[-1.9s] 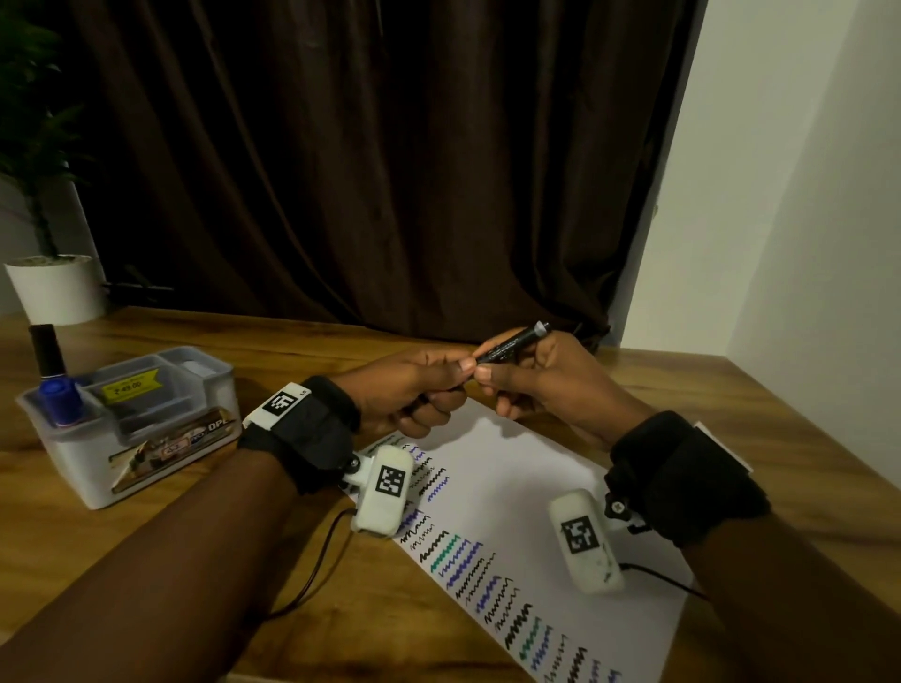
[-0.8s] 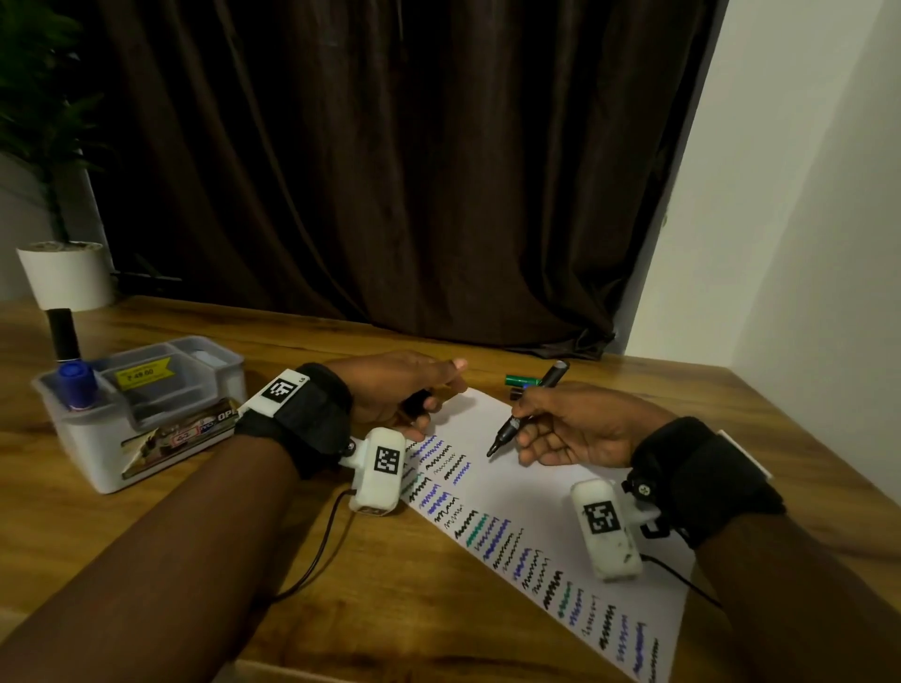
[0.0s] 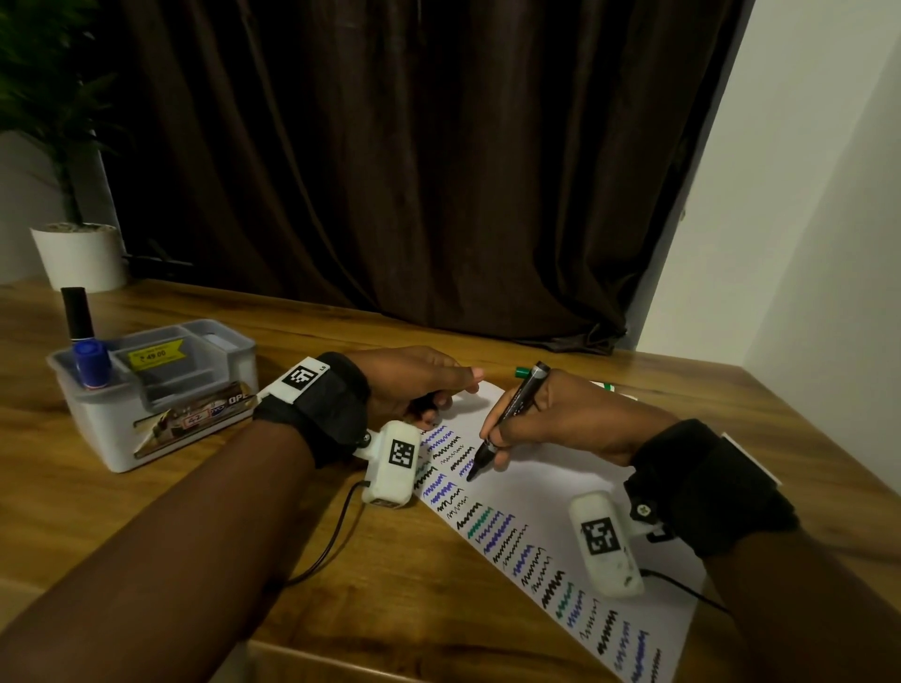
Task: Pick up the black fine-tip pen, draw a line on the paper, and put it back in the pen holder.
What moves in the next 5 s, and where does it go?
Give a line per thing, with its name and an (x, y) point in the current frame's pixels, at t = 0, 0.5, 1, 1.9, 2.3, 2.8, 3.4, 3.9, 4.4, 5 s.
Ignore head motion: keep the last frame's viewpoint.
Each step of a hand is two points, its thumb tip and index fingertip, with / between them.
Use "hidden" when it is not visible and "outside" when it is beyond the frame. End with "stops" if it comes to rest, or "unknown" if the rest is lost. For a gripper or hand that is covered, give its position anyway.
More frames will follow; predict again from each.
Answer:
black fine-tip pen: (510, 417) (507, 419) (506, 416) (515, 414) (519, 410) (518, 407) (537, 373) (564, 335) (547, 344) (525, 350)
black pen cap: (421, 404) (420, 406) (419, 404) (421, 406) (422, 406) (418, 406) (427, 386) (460, 343) (476, 349) hidden
left hand: (480, 372)/(478, 392) (480, 373)/(476, 392) (479, 371)/(475, 391) (480, 374)/(477, 393) (479, 374)/(476, 394) (477, 375)/(473, 395) (457, 369)/(462, 354) (461, 340)/(464, 317) (474, 345)/(482, 321) (507, 346)/(495, 376)
right hand: (496, 433)/(485, 437) (494, 435)/(485, 438) (495, 430)/(485, 435) (502, 430)/(494, 434) (502, 427)/(497, 431) (503, 426)/(498, 428) (512, 383)/(507, 392) (544, 323)/(532, 331) (532, 335)/(530, 340) (511, 365)/(506, 344)

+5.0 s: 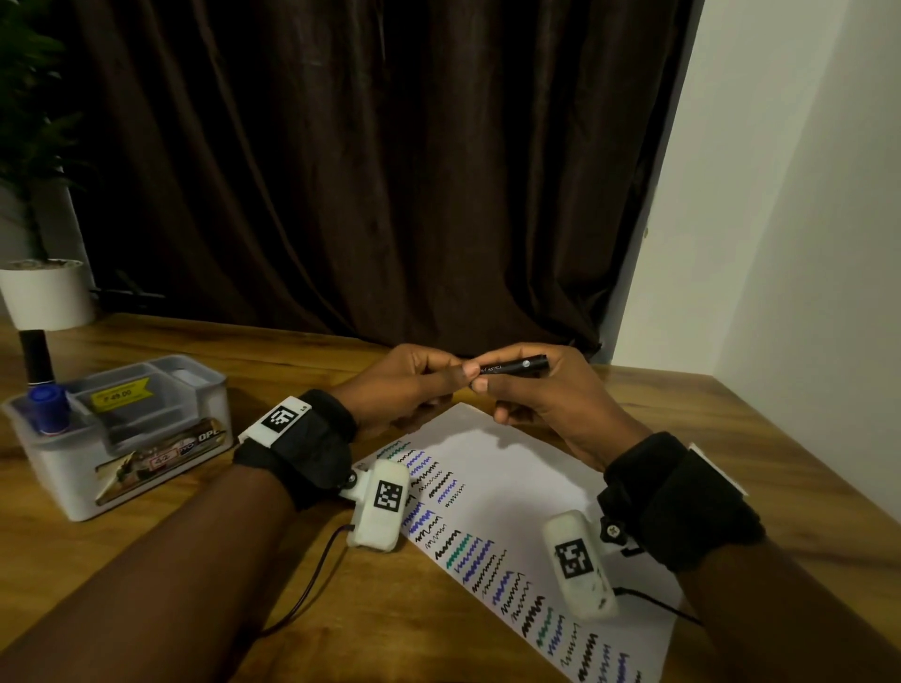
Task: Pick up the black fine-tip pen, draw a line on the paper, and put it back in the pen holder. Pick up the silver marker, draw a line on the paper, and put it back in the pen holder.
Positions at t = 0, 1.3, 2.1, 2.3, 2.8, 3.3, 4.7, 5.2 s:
black fine-tip pen: (493, 369) (462, 346) (159, 318) outside (12, 339) (24, 394) (22, 402) (22, 402)
left hand: (474, 366)/(466, 396) (452, 361)/(461, 364) (154, 271)/(141, 299) outside (11, 287)/(13, 300) (36, 357)/(29, 356) (461, 365)/(466, 367) (468, 372)/(471, 379)
right hand: (479, 385)/(474, 365) (464, 424)/(469, 438) (468, 438)/(475, 454) (466, 437)/(475, 455) (465, 439)/(473, 457) (466, 439)/(475, 458) (497, 408)/(495, 423) (535, 413)/(545, 404)

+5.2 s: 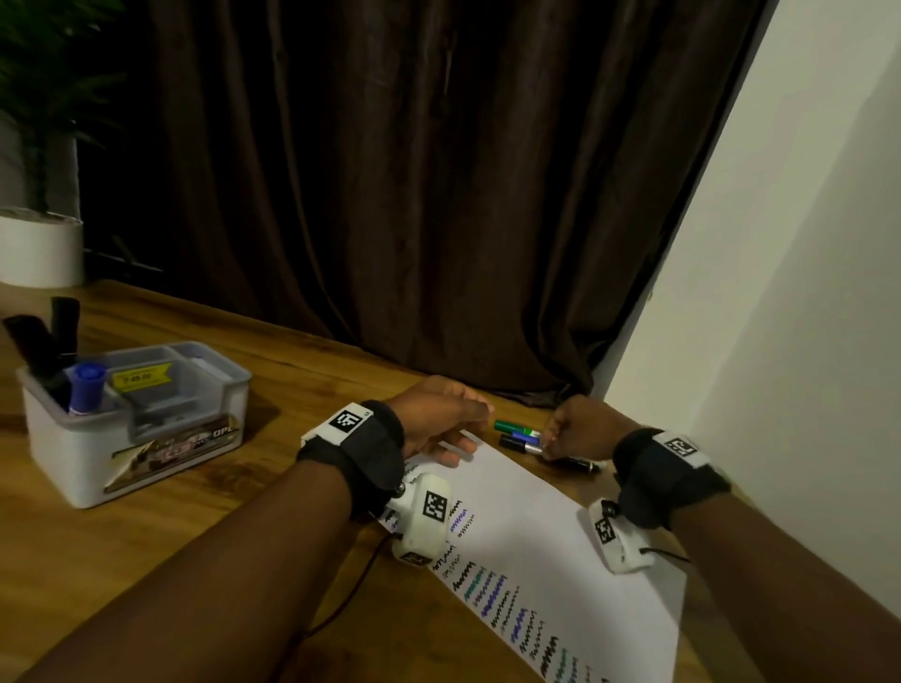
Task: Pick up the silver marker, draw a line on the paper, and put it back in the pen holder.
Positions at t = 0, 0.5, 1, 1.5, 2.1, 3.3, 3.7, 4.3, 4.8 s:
silver and black marker: (552, 455) (557, 420) (546, 382) (537, 395) (549, 401) (519, 490) (519, 488) stops
black marker cap: (512, 445) (521, 390) (491, 400) (490, 424) hidden (433, 462) stops
left hand: (492, 409)/(491, 414) (496, 381)/(492, 392) (508, 378)/(514, 405) (510, 403)/(521, 426) (518, 410)/(526, 428) (493, 439)/(473, 460) stops
right hand: (539, 455)/(549, 446) (548, 418)/(546, 418) (569, 367)/(564, 364) (532, 393)/(520, 414) (526, 399)/(517, 416) (509, 508)/(494, 504) (508, 508)/(494, 501) (508, 503)/(497, 502) (513, 500)/(500, 498)

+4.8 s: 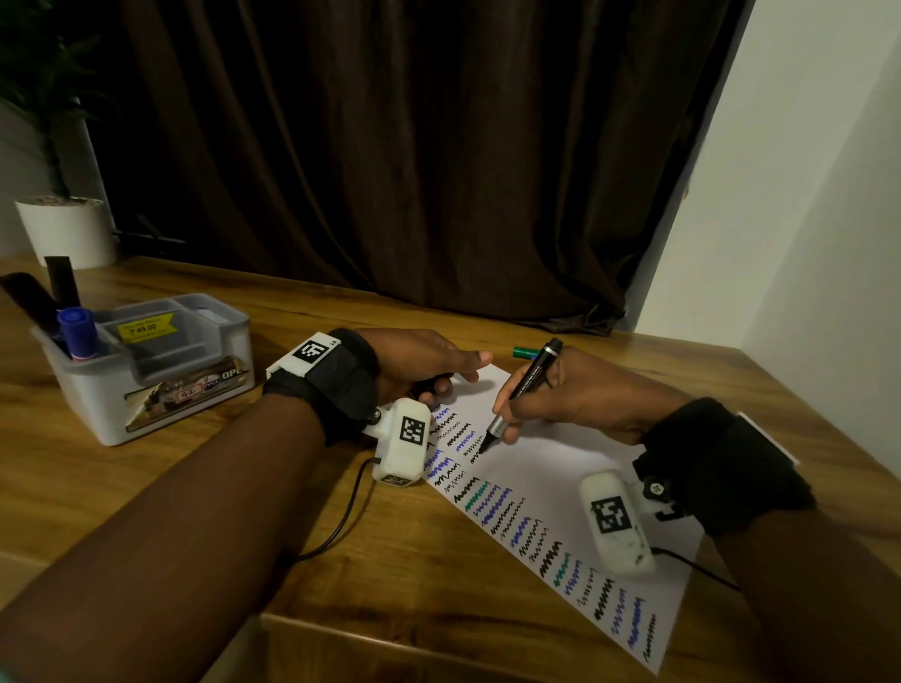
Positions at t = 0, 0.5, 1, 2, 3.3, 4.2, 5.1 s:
silver and black marker: (520, 394) (523, 392) (526, 388) (555, 323) (530, 329) (480, 312) (154, 195)
black marker cap: (431, 384) (430, 385) (431, 385) (483, 348) hidden hidden hidden
left hand: (487, 357)/(475, 382) (486, 357)/(475, 381) (486, 358)/(475, 380) (482, 365)/(497, 328) (499, 321)/(499, 344) (458, 289)/(462, 296) (150, 131)/(138, 157)
right hand: (509, 412)/(497, 411) (510, 407)/(500, 408) (510, 401)/(503, 403) (546, 312)/(535, 327) (517, 335)/(508, 321) (501, 396)/(507, 412) (501, 402)/(510, 419)

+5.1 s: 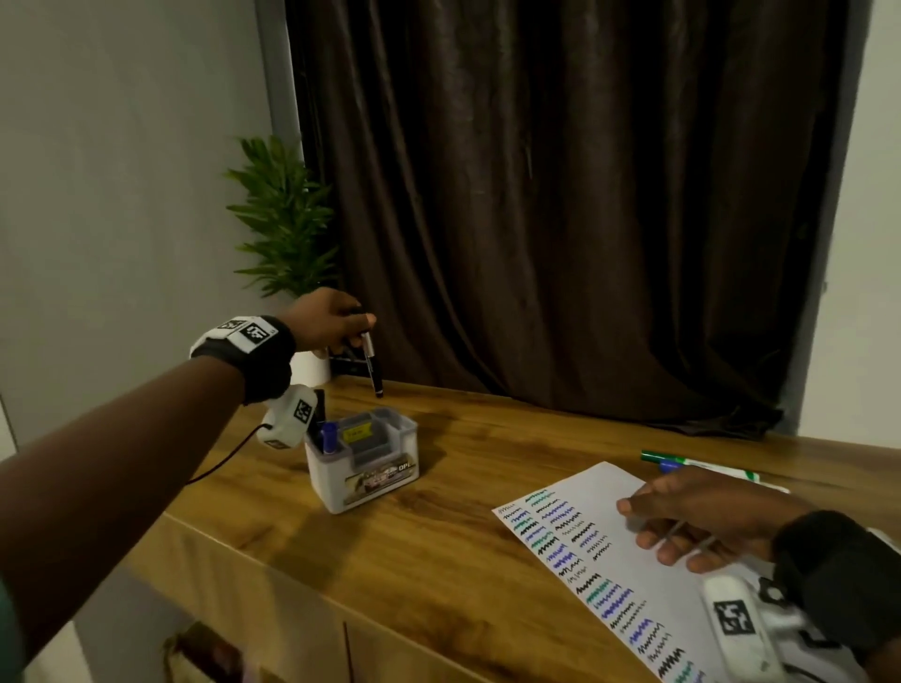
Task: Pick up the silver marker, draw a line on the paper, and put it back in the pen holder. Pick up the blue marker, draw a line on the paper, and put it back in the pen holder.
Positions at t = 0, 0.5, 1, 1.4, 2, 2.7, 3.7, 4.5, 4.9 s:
silver and black marker: (370, 352) (373, 400) stops
blue marker with white barrel: (679, 468) (679, 468) (679, 468) (679, 468) (647, 463) (661, 460) (631, 413) (592, 482) (584, 492)
blue marker cap: (670, 466) (670, 466) (670, 466) (670, 466) (654, 465) (655, 469) hidden (566, 484) (568, 485)
left hand: (372, 317)/(364, 331) (361, 389)/(358, 388) (464, 313)/(471, 309) (595, 405)/(601, 400) (606, 433)/(611, 431) (600, 428)/(607, 427) (626, 433)/(644, 452) (614, 448)/(614, 487) (613, 449)/(613, 485)
right hand: (618, 505)/(633, 524) (618, 508)/(633, 526) (618, 505)/(631, 521) (618, 500)/(629, 518) (698, 443)/(697, 450) (735, 474)/(744, 467) (635, 417)/(630, 426) (616, 508)/(608, 516) (615, 526)/(608, 527)

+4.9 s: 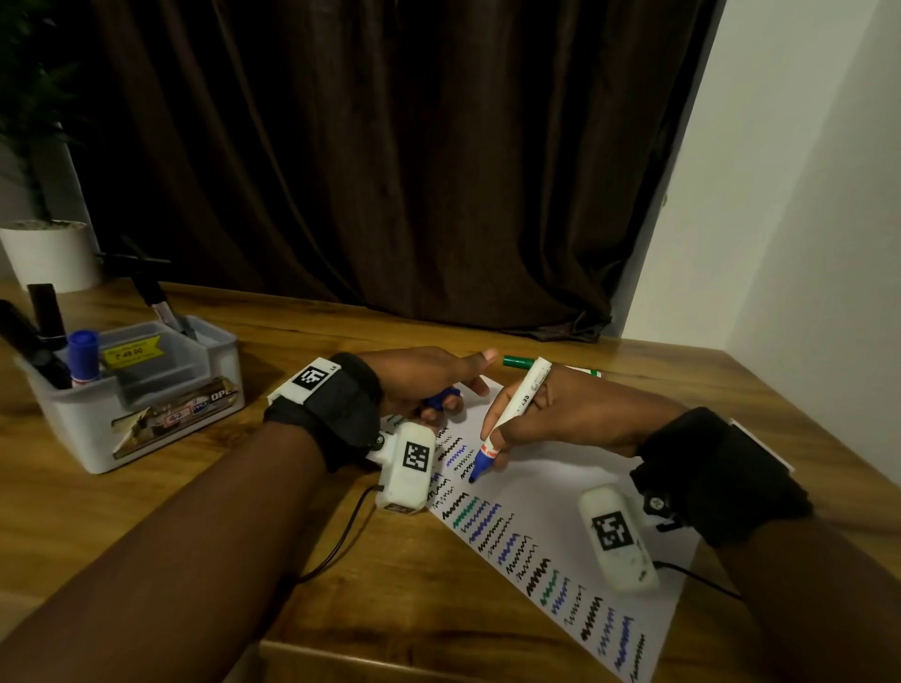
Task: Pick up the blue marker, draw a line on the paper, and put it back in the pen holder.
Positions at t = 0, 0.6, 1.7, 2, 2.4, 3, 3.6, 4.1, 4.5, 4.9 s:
blue marker with white barrel: (510, 414) (512, 416) (521, 412) (523, 412) (526, 409) (561, 349) (582, 323) (567, 328) (554, 331) (552, 333)
blue marker cap: (441, 399) (443, 400) (444, 400) (443, 399) (443, 400) (447, 376) (474, 344) (480, 335) (466, 337) hidden
left hand: (491, 356)/(485, 394) (495, 357)/(487, 396) (496, 358)/(488, 394) (495, 360)/(487, 395) (496, 361)/(489, 394) (468, 360)/(477, 345) (478, 356)/(476, 323) (488, 339)/(501, 336) (509, 332)/(515, 354) (501, 333)/(492, 363)
right hand: (495, 438)/(487, 440) (495, 439)/(487, 436) (503, 429)/(497, 438) (504, 428)/(499, 434) (507, 428)/(502, 433) (529, 360)/(522, 363) (551, 320)/(541, 325) (530, 334)/(528, 324) (520, 354)/(513, 331) (518, 353)/(509, 332)

